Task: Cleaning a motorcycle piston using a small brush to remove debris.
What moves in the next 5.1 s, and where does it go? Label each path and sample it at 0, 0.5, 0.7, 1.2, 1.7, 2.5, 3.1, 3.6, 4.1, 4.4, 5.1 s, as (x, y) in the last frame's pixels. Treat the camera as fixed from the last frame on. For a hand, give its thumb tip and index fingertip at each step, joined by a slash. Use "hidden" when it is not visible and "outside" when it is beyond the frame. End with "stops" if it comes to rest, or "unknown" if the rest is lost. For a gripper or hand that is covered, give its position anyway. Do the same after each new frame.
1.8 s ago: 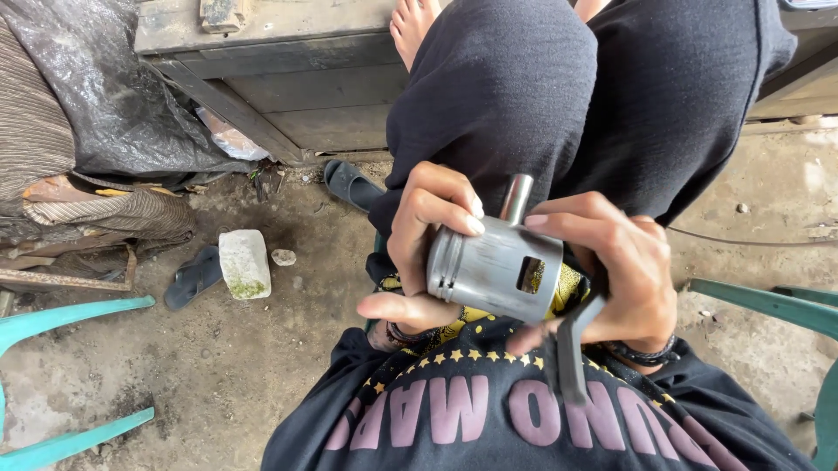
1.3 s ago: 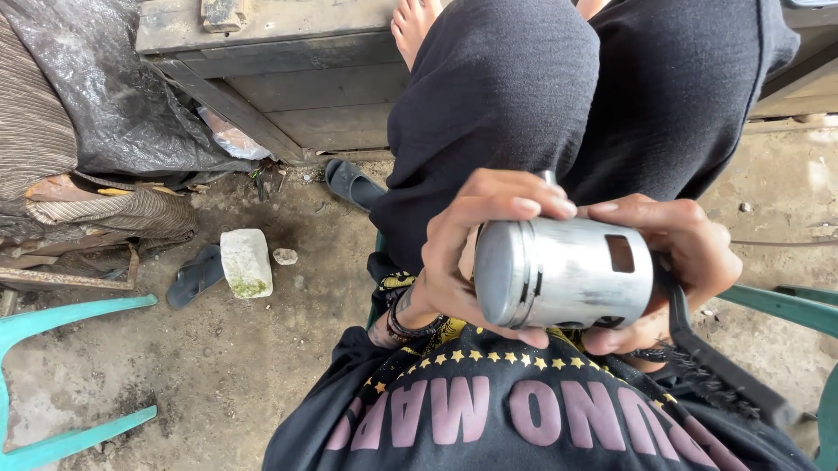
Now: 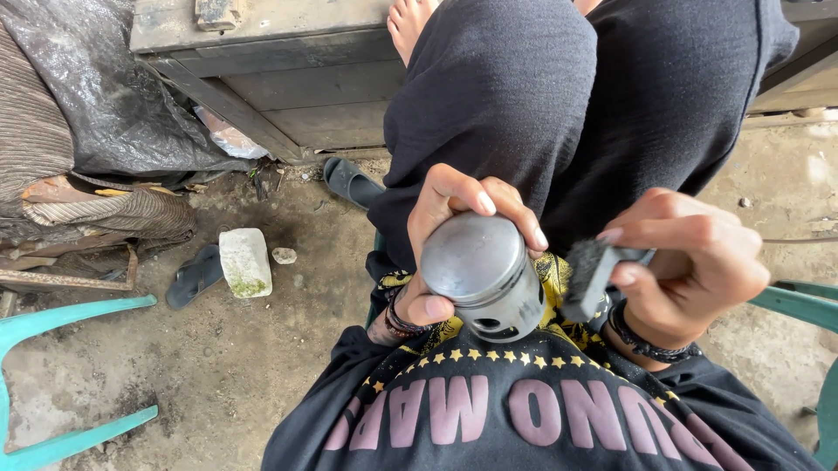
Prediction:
silver metal piston with wrist pin: (483, 273) (486, 284) (492, 285) (491, 282) (492, 277) (473, 269) (506, 264) (516, 261) (522, 256) stops
small dark gray brush: (613, 264) (583, 298) (614, 317) (606, 326) (606, 326) (654, 307) (613, 267) (622, 255) (592, 281) (589, 281) (586, 286)
left hand: (438, 313)/(479, 214) (478, 356)/(462, 234) (481, 348)/(462, 232) (483, 346)/(460, 228) (488, 345)/(460, 221) (438, 365)/(427, 206) (471, 277)/(503, 188) (502, 277)/(510, 192) (518, 281)/(514, 194) stops
right hand: (608, 254)/(626, 240) (519, 369)/(533, 240) (509, 353)/(534, 248) (498, 345)/(546, 246) (486, 333)/(550, 245) (662, 412)/(589, 237) (597, 276)/(615, 258) (552, 310)/(590, 240) (541, 368)/(602, 271) (536, 360)/(593, 277) (535, 360)/(598, 291)

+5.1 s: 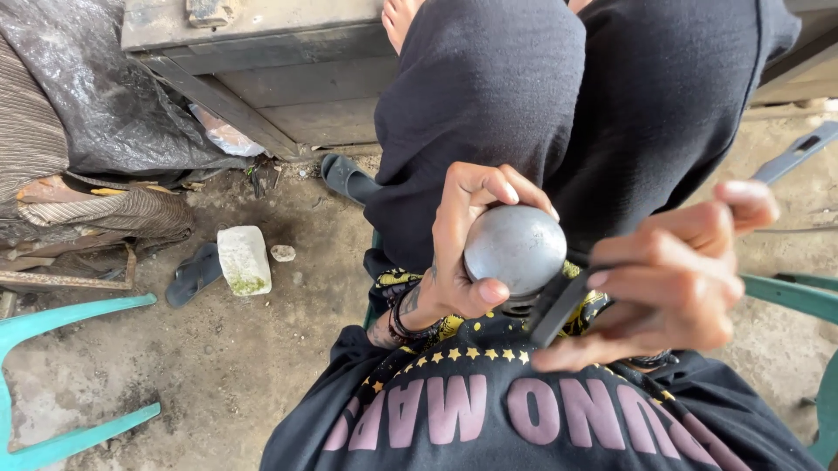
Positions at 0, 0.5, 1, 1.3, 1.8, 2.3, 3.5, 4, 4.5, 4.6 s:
small dark gray brush: (580, 284) (592, 262) (573, 281) (585, 257) (571, 283) (583, 258) (567, 270) (554, 287) (585, 249) (584, 249)
left hand: (509, 285)/(505, 197) (495, 287)/(502, 196) (460, 268)/(500, 190) (455, 273)/(497, 192) (464, 277)/(501, 191) (465, 275)/(505, 196) (443, 249)/(503, 196) (444, 257)/(498, 195) stops
right hand: (530, 360)/(593, 288) (533, 349)/(589, 268) (513, 336)/(580, 265) (530, 311)/(596, 241) (517, 341)/(579, 272) (528, 310)/(598, 254) (516, 322)/(574, 260) (499, 358)/(567, 277) (522, 330)/(578, 260) (526, 320)/(586, 255)

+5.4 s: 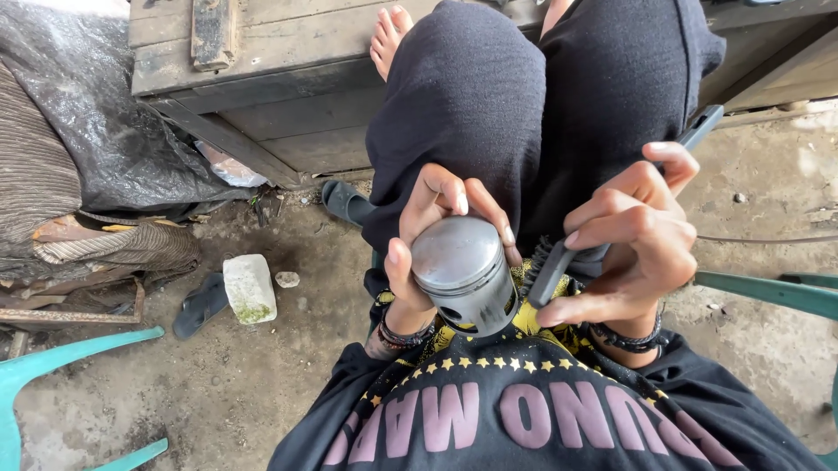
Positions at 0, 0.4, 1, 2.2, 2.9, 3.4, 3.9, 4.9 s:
silver metal piston with wrist pin: (465, 272) (465, 268) (464, 273) (493, 288) (490, 287) (490, 280) (485, 280) (518, 252)
small dark gray brush: (560, 256) (540, 272) (576, 337) (578, 314) (580, 312) (581, 310) (573, 307) (613, 315)
left hand: (386, 241)/(455, 217) (453, 321)/(454, 206) (417, 318)/(415, 219) (454, 343)/(450, 241) (476, 367)/(462, 226) (482, 358)/(469, 215) (477, 332)/(454, 227) (486, 326)/(506, 184)
right hand: (528, 324)/(571, 249) (500, 331)/(543, 262) (480, 381)/(519, 258) (507, 340)/(514, 240) (499, 339)/(513, 246) (490, 336)/(511, 240) (486, 330)/(510, 241) (506, 301)/(554, 232)

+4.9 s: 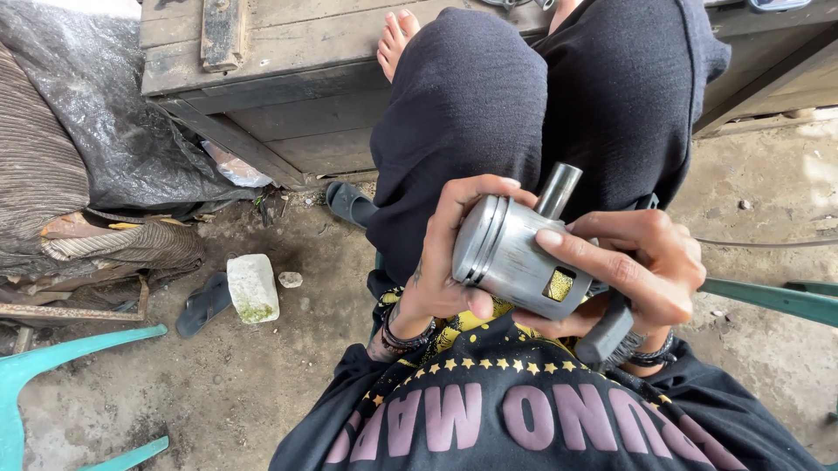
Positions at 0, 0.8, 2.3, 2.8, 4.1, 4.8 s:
silver metal piston with wrist pin: (521, 255) (500, 285) (493, 262) (489, 269) (503, 260) (506, 257)
small dark gray brush: (615, 318) (662, 296) (617, 288) (578, 273) (588, 263) (592, 260)
left hand: (489, 327)/(510, 187) (445, 355)/(522, 224) (494, 315)/(506, 178) (510, 329)/(486, 186) (518, 313)/(503, 189) (523, 311)/(506, 186)
right hand: (509, 303)/(557, 235) (737, 376)/(599, 277) (654, 314)/(616, 263) (544, 307)/(570, 247) (555, 300)/(582, 240) (559, 305)/(600, 250)

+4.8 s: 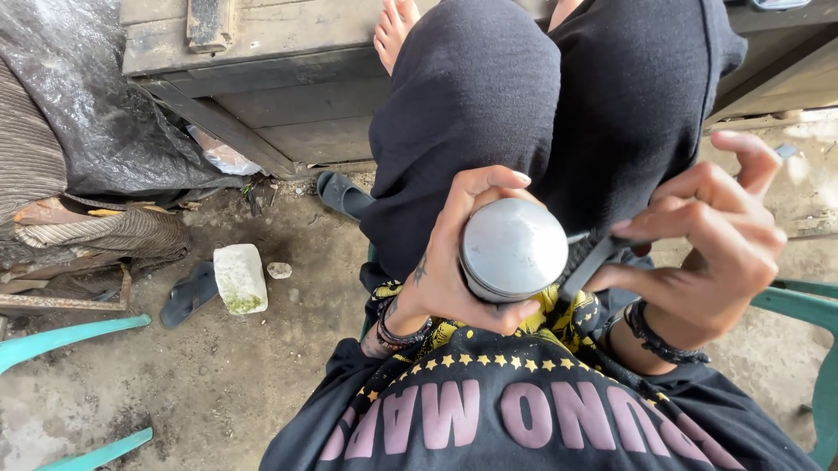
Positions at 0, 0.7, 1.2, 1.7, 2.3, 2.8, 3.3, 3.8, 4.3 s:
silver metal piston with wrist pin: (515, 250) (510, 249) (474, 245) (464, 230) (474, 239) (464, 233) (455, 233) stops
small dark gray brush: (601, 254) (587, 258) (676, 226) (557, 267) (549, 251) (521, 283) (541, 238) (520, 282) (518, 281)
left hand: (530, 305)/(517, 176) (523, 308)/(511, 178) (471, 300)/(483, 167) (466, 321)/(431, 169) (496, 318)/(445, 182) (490, 308)/(438, 173) (473, 307)/(427, 174) (480, 305)/(432, 174) (475, 312)/(430, 172)
right hand: (566, 300)/(609, 244) (558, 306)/(595, 246) (662, 223)/(692, 196) (552, 280)/(571, 257) (548, 255)/(569, 237) (525, 292)/(544, 275) (526, 258)/(561, 236) (522, 295)/(548, 270) (515, 302)/(533, 271)

